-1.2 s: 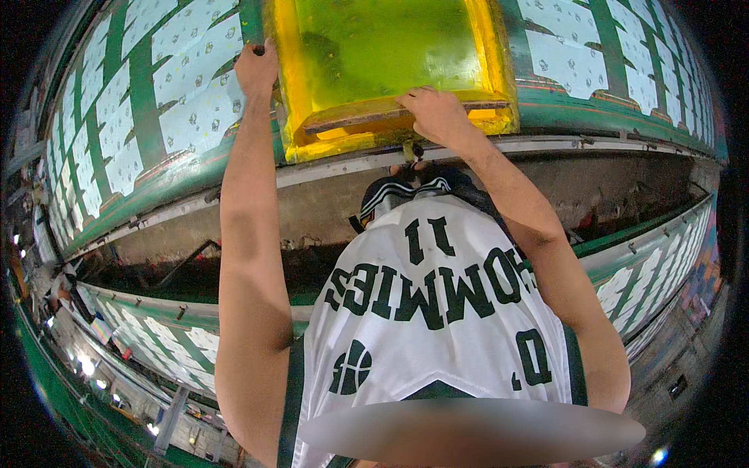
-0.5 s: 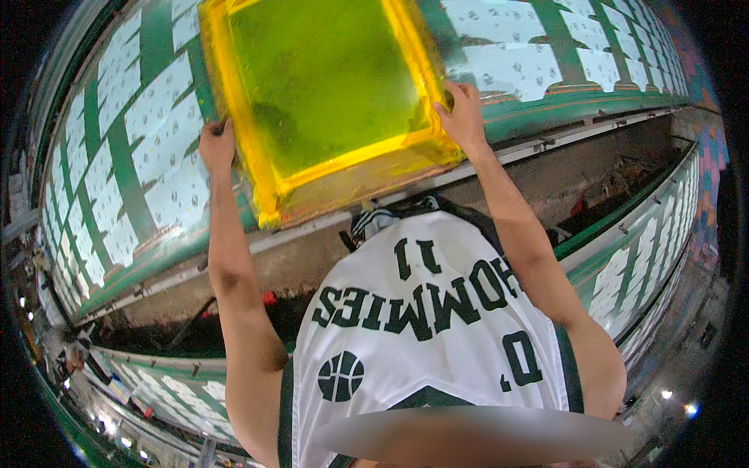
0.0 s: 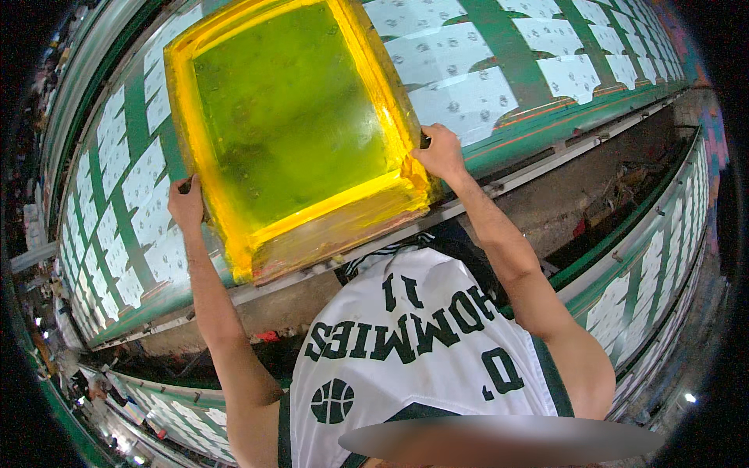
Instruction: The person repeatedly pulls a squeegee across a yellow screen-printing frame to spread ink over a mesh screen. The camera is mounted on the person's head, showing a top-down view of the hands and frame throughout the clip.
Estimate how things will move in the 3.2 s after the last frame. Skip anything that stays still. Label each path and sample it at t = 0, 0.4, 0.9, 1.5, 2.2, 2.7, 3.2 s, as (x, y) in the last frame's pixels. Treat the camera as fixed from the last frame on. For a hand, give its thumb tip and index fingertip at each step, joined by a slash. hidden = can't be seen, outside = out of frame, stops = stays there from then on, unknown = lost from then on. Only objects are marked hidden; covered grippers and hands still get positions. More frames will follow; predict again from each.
yellow screen-printing frame: (297, 123) (409, 79) (428, 83) stops
wooden-handled squeegee: (339, 228) (461, 181) (483, 175) (482, 169) (405, 30) outside (420, 22)
left hand: (196, 177)/(186, 184) (311, 122)/(295, 129) (339, 115)/(323, 120) (348, 111)/(331, 115) (348, 117)/(334, 123) stops
right hand: (416, 151)/(422, 137) (519, 116)/(521, 103) (529, 114)/(533, 98) (504, 166)/(488, 154) (416, 30)/(406, 25) outside (426, 27)/(423, 24)

